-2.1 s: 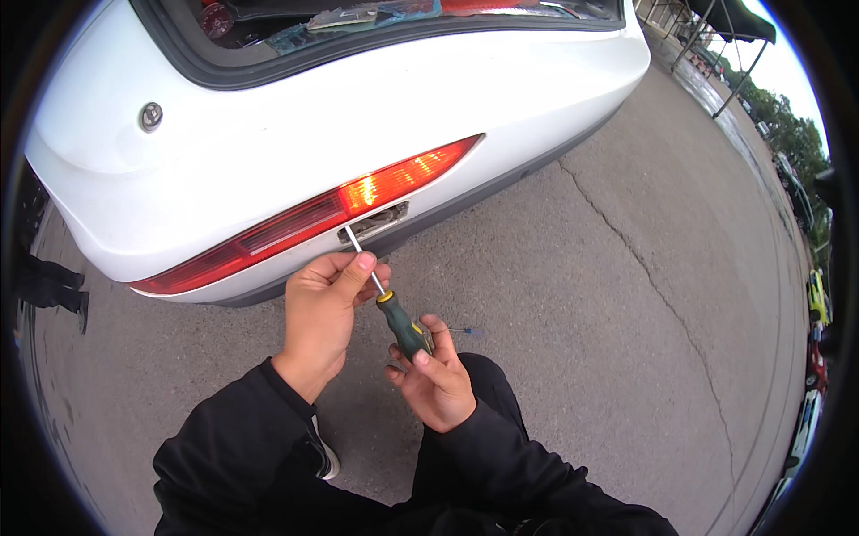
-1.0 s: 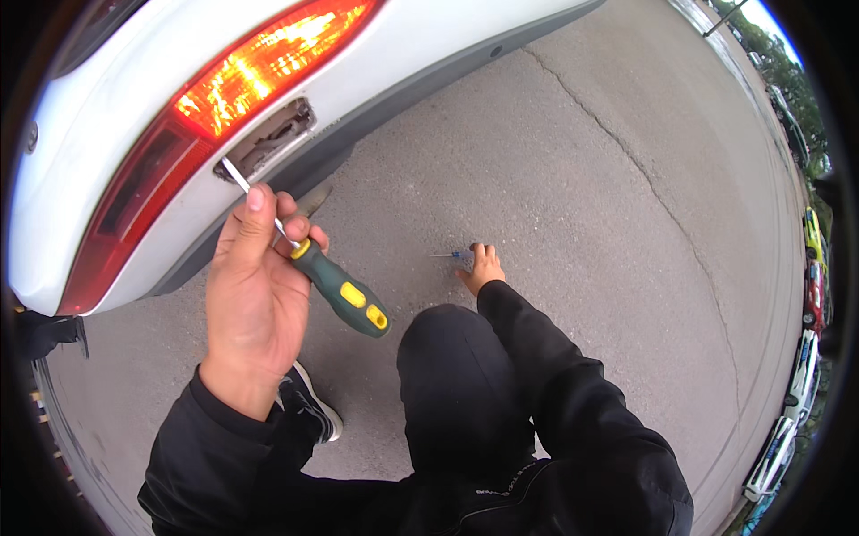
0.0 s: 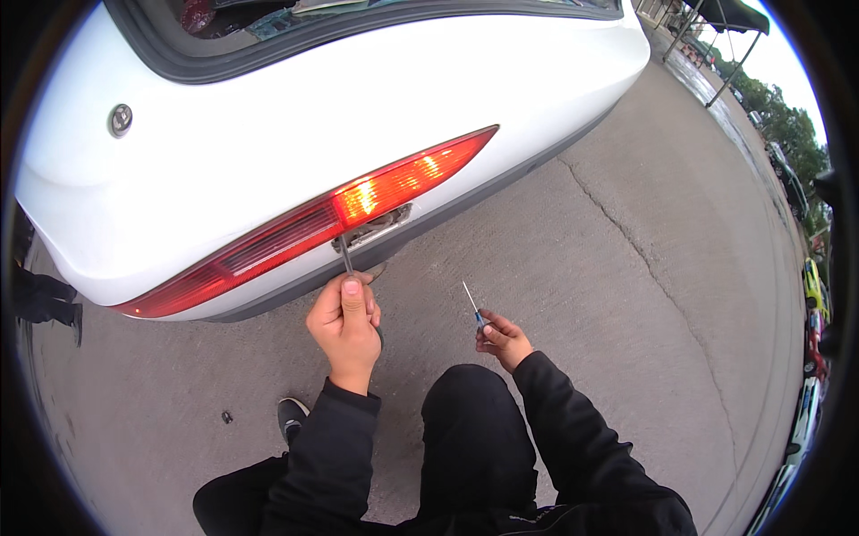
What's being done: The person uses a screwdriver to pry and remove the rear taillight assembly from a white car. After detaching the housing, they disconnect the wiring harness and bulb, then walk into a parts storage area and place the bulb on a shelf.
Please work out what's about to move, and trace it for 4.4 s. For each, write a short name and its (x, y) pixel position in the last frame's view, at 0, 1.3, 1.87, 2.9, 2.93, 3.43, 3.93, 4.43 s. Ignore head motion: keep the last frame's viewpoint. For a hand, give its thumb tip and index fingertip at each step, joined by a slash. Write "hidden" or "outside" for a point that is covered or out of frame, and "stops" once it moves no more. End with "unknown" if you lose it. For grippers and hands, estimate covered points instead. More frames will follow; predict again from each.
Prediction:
green and yellow screwdriver: (358, 288) (390, 320) (387, 308) (351, 282) (347, 281) (352, 273) (347, 280) (349, 280)
small blue screwdriver: (479, 315) (541, 178) (534, 180) (586, 153) (584, 154) (576, 149) (605, 235) hidden
red taillight assembly: (319, 218) (319, 218) (293, 235) (275, 239) (274, 237) (281, 239) (288, 240) (292, 235)
left hand: (351, 280)/(372, 283) (408, 287)/(363, 223) (401, 269)/(362, 220) (332, 180)/(366, 224) (332, 179)/(366, 225) (334, 186)/(367, 230) (334, 188)/(369, 235) (330, 190)/(361, 227)
right hand: (486, 327)/(479, 321) (528, 160)/(501, 143) (521, 159)/(487, 145) (506, 142)/(478, 138) (505, 141)/(478, 137) (506, 140)/(481, 145) (509, 234)/(496, 239) (491, 189)/(443, 237)

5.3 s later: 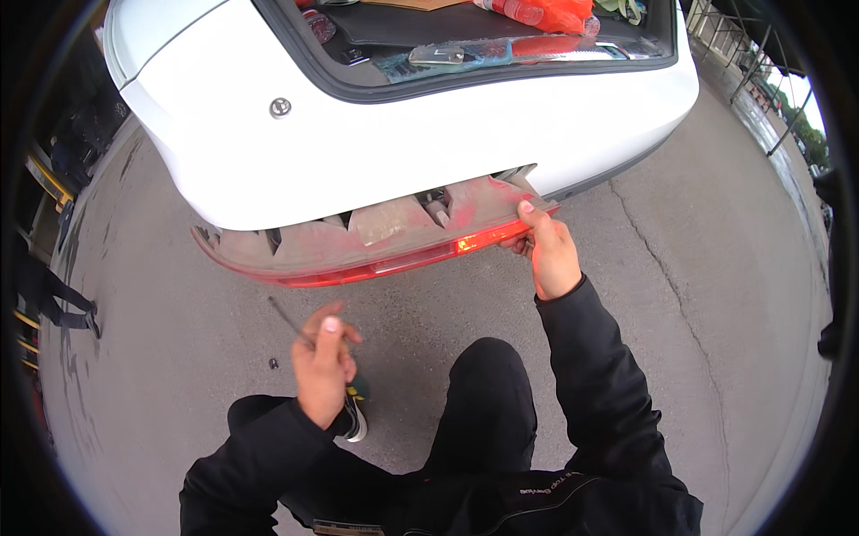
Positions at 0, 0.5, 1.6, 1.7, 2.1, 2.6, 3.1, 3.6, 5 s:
green and yellow screwdriver: (319, 351) (251, 337) (250, 335) (251, 338) (255, 333) (250, 334) (239, 335) (243, 338) (247, 325)
red taillight assembly: (376, 239) (407, 248) (416, 257) (406, 256) (367, 268) (324, 285) (326, 276) (346, 262) (297, 283)
left hand: (326, 311)/(344, 305) (215, 280)/(244, 297) (218, 291)/(247, 292) (222, 297)/(250, 295) (248, 316)/(265, 316) (258, 320)/(277, 318) (217, 293)/(262, 320) (198, 269)/(233, 311) (272, 314)/(276, 312)
right hand: (530, 206)/(504, 229) (529, 226)/(503, 255) (533, 242)/(514, 232) (529, 239)/(511, 221) (534, 245)/(507, 235) (485, 285)/(474, 264) (559, 242)/(502, 224) (560, 197)/(478, 208) (411, 242)/(389, 217)

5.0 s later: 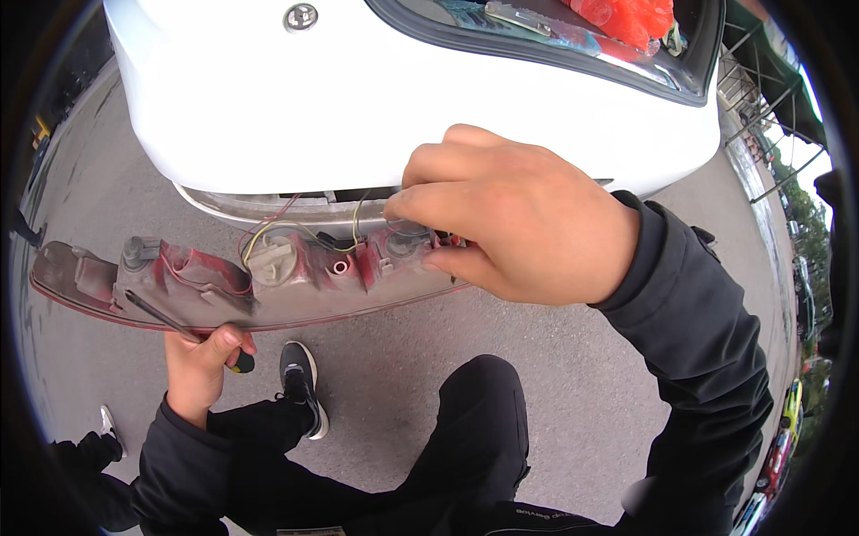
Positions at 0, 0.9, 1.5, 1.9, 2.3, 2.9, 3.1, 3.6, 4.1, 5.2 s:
green and yellow screwdriver: (199, 339) (205, 337) (193, 335) (191, 337) (177, 323) (198, 338) (198, 337) (210, 349) (235, 352) (304, 344)
red taillight assembly: (268, 281) (265, 290) (276, 294) (284, 299) (283, 306) (281, 330) (265, 319) (286, 328) (350, 291) (340, 312)
silver light bulb: hidden hidden hidden hidden hidden hidden (429, 346) (437, 287) (480, 384) (439, 303)
dark gray bulb socket: (404, 241) (408, 266) (411, 279) (419, 296) (425, 316) (403, 353) (431, 332) (463, 278) (525, 400) (450, 308)
left hand: (235, 331)/(237, 316) (255, 347)/(242, 296) (253, 344)/(241, 307) (254, 347)/(239, 303) (245, 343)/(236, 321) (253, 365)/(239, 302) (244, 356)/(232, 307) (228, 337)/(238, 310) (238, 287)/(244, 309) (302, 328)/(305, 332)
right hand: (452, 257)/(432, 218) (444, 282)/(451, 271) (465, 270)/(441, 250) (465, 285)/(456, 269) (458, 321)/(455, 287) (457, 365)/(470, 342) (465, 339)/(470, 311) (488, 300)/(472, 271) (518, 432)/(529, 353) (463, 326)/(444, 311)

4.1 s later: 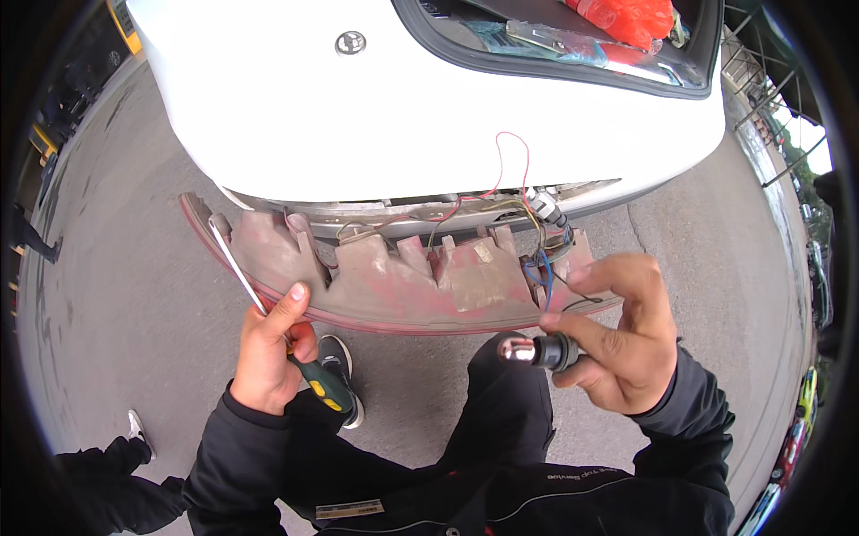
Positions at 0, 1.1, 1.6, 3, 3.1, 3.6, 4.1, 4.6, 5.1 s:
green and yellow screwdriver: (287, 343) (339, 338) (397, 336) hidden hidden (412, 360) stops
red taillight assembly: (396, 281) (373, 307) (449, 298) (460, 285) stops
silver light bulb: (517, 350) (472, 291) (464, 324) (448, 311) (445, 309) (426, 318) (431, 331) (442, 336) (412, 325)
dark gray bulb socket: (556, 352) (487, 297) (475, 320) (469, 309) (466, 308) (467, 307) (413, 290) stops
left hand: (293, 282)/(296, 303) (338, 323)/(340, 326) (398, 324)/(396, 320) (438, 327)/(427, 306) (441, 325)/(427, 308) (426, 340)/(430, 315) (430, 344)/(424, 327) (439, 371)/(437, 325) (381, 509)/(359, 478)
right hand: (549, 391)/(556, 321) (495, 310)/(477, 298) (475, 332)/(465, 318) (473, 330)/(465, 296) (470, 334)/(462, 296) (468, 327)/(457, 300) (466, 346)/(463, 308) (462, 341)/(461, 324) (423, 333)/(409, 351)

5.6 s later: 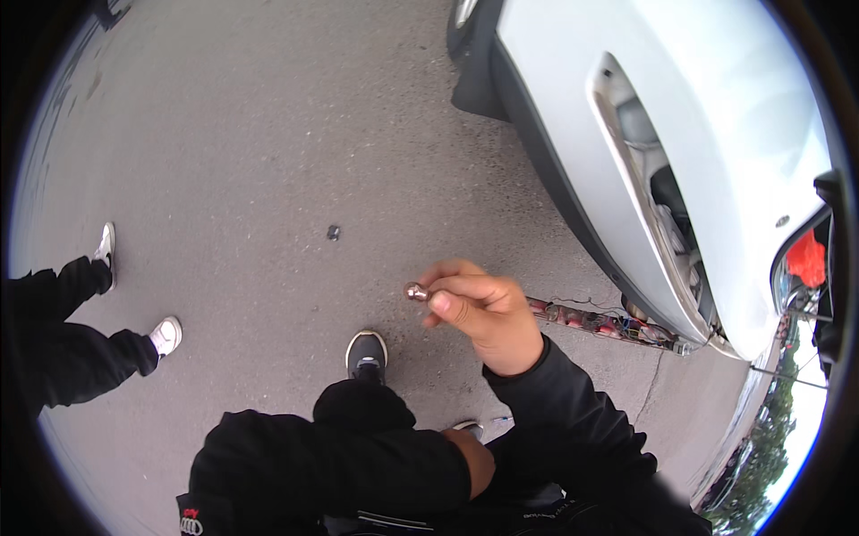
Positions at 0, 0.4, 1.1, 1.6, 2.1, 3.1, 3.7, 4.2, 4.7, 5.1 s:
silver light bulb: (417, 291) (377, 271) hidden hidden outside hidden hidden hidden hidden hidden
left hand: (470, 475)/(466, 468) (488, 490)/(480, 486) (134, 473)/(144, 478) (68, 214)/(70, 242) unknown
right hand: (463, 301)/(448, 298) (394, 283)/(400, 278) unknown

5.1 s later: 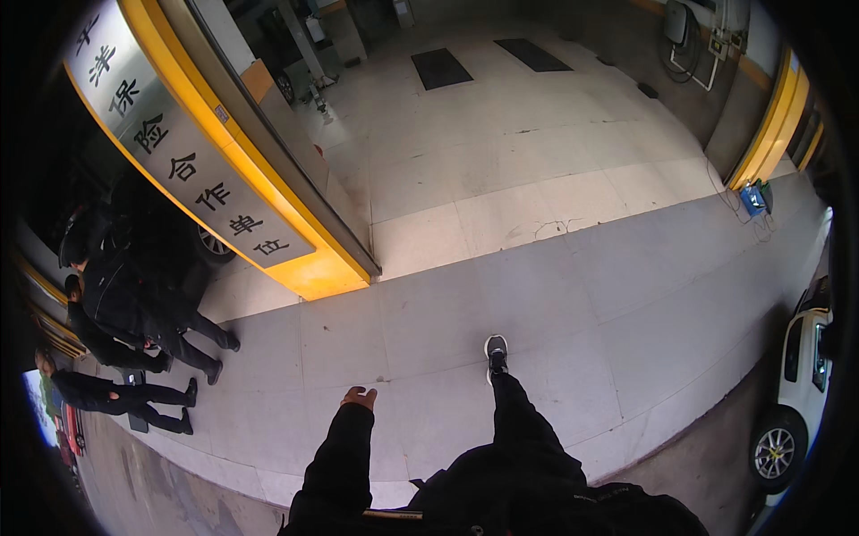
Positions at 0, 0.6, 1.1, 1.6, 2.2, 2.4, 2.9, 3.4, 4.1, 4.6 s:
silver light bulb: (563, 332) (497, 167) (451, 107) (424, 75) (409, 57) (405, 52) (405, 37) (405, 27) (398, 18) (394, 13)
left hand: (375, 395)/(364, 397) (385, 269)/(380, 280) (352, 135)/(347, 141) (350, 130)/(347, 133) (342, 82)/(339, 86) (346, 76)/(343, 79) (349, 53)/(347, 56) (363, 45)/(360, 48) (372, 30)/(370, 33) (371, 29)/(369, 32)
right hand: (594, 476)/(601, 476) (491, 162)/(502, 169) (481, 170)/(487, 168) (421, 76)/(425, 76) (412, 71)/(416, 71) (404, 51)/(407, 52) (401, 50)/(404, 50) (404, 27)/(407, 27) (407, 25)/(410, 25) (394, 13)/(395, 13)

